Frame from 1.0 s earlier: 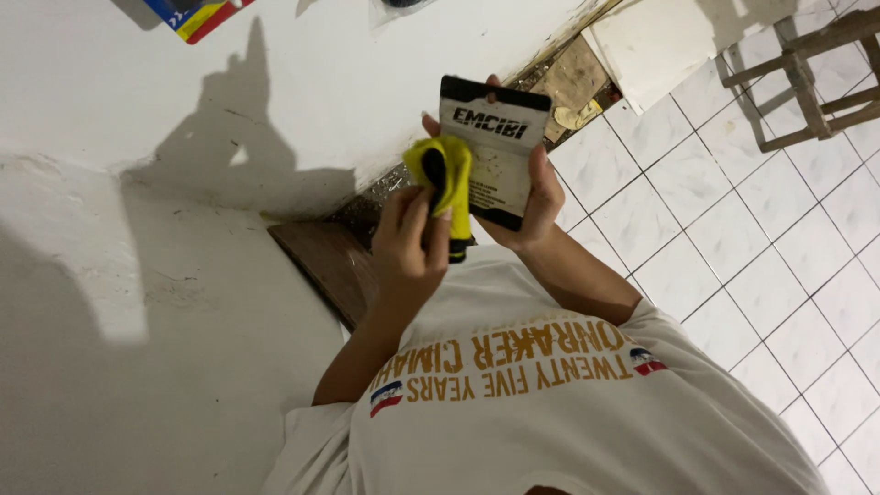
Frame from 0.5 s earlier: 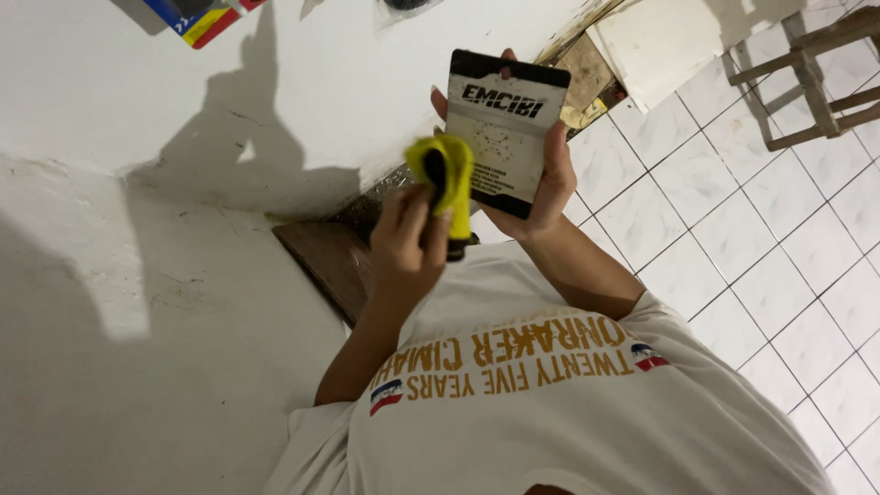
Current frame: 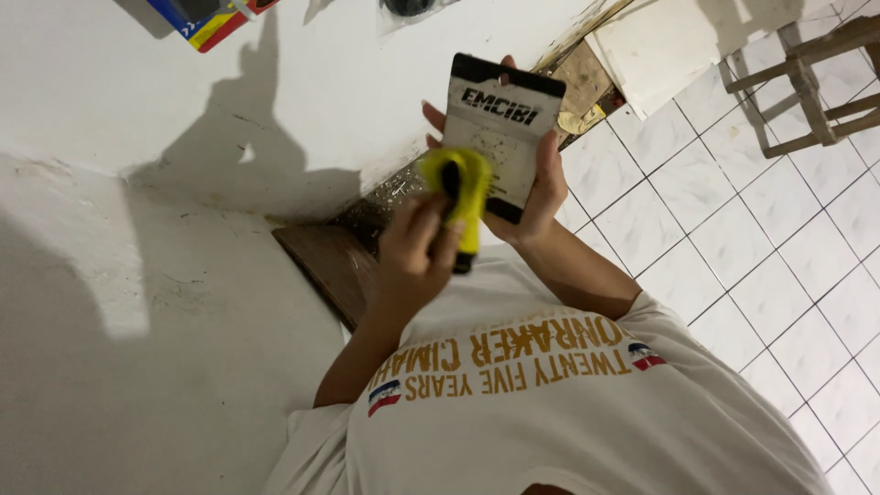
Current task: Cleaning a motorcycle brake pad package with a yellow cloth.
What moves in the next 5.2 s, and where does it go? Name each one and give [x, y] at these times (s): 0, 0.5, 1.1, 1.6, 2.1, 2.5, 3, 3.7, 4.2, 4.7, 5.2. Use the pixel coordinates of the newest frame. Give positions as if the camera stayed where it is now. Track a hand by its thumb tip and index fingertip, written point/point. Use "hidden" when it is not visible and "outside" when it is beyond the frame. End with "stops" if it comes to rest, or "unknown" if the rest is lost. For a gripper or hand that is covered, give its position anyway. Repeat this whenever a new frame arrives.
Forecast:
yellow cloth with black trim: [461, 194] [468, 200] [512, 230] [512, 233] [517, 238] [460, 200] [488, 220] [451, 196] [458, 203] [450, 195] [431, 186]
black and white EMCIBI brake pad package: [498, 136] [495, 141] [480, 163] [472, 180] [478, 187] [477, 207] [451, 201] [432, 219] [441, 218] [453, 216] [465, 215]
left hand: [453, 220]/[446, 200] [456, 220]/[447, 203] [490, 256]/[483, 236] [486, 255]/[479, 238] [488, 259]/[484, 235] [450, 227]/[440, 202] [473, 243]/[464, 218] [465, 229]/[454, 208] [468, 234]/[457, 215] [458, 227]/[448, 209] [447, 220]/[434, 207]
right hand: [556, 136]/[509, 65] [558, 139]/[499, 73] [544, 155]/[475, 102] [524, 175]/[456, 139] [536, 168]/[457, 153] [512, 196]/[454, 204] [496, 197]/[438, 169] [466, 219]/[439, 213] [466, 212]/[434, 203] [469, 203]/[434, 210] [492, 196]/[450, 202]

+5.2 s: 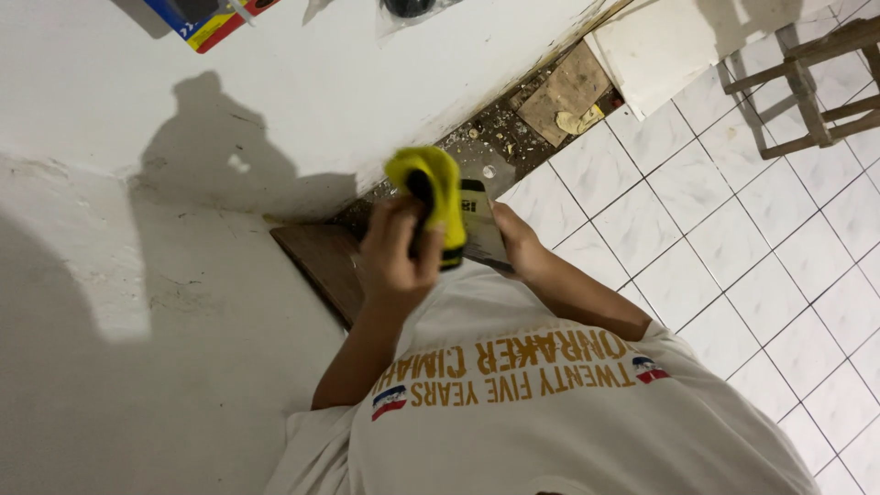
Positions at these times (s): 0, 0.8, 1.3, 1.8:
yellow cloth with black trim: [430, 193] [453, 197] [420, 188] [460, 205]
black and white EMCIBI brake pad package: [465, 220] [485, 194] [478, 210] [499, 180]
left hand: [447, 227]/[433, 213] [463, 229]/[453, 213] [436, 215]/[426, 199] [465, 236]/[455, 217]
right hand: [492, 201]/[449, 206] [536, 173]/[473, 166] [523, 183]/[461, 173] [558, 161]/[485, 145]

